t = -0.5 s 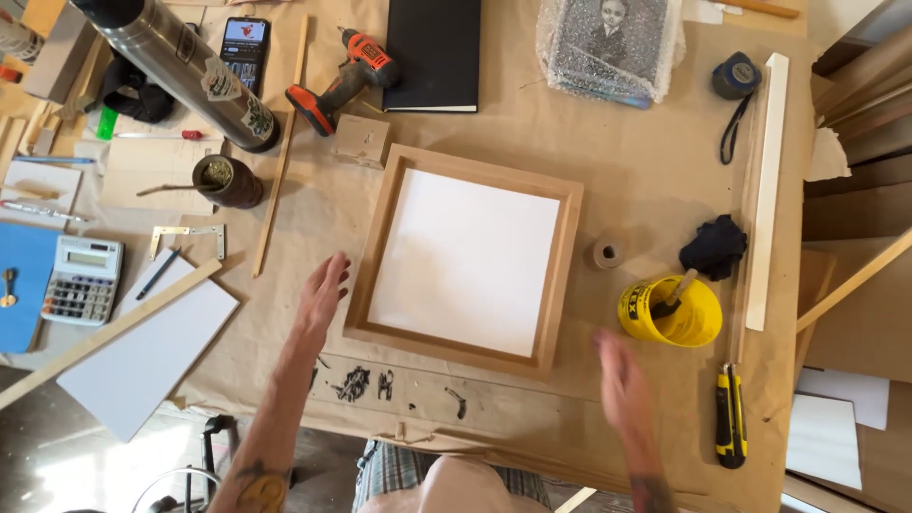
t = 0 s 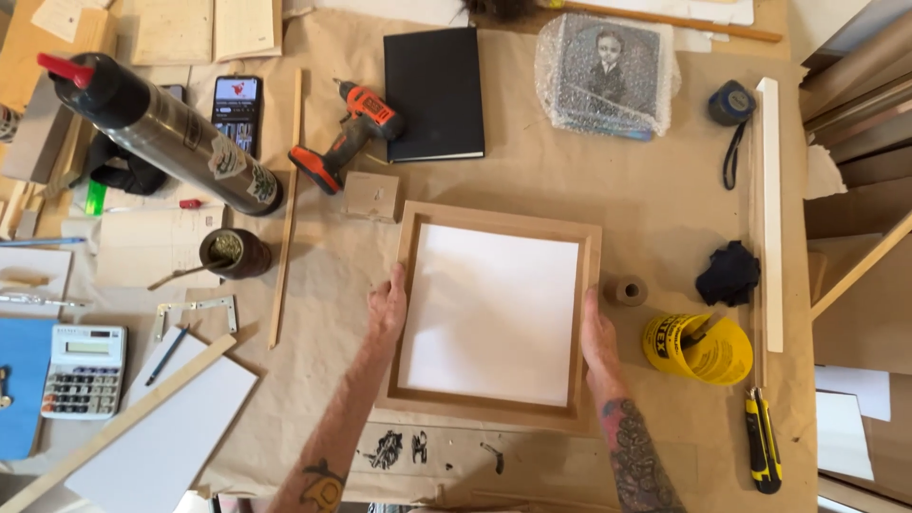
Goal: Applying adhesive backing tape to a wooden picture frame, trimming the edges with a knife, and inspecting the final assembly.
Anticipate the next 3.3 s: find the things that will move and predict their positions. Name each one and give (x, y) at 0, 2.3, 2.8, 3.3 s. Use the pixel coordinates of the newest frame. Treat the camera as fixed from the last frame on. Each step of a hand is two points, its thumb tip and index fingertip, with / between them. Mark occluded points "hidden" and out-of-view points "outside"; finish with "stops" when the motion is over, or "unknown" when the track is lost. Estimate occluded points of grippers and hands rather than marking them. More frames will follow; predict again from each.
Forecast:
square wooden picture frame: (493, 313) (516, 471) (525, 391) (561, 417)
left hand: (401, 262)/(401, 282) outside/(418, 502) (334, 394)/(380, 369) (324, 471)/(360, 384)
right hand: (590, 286)/(590, 310) (752, 455)/(732, 362) (730, 356)/(708, 317) (789, 355)/(749, 304)

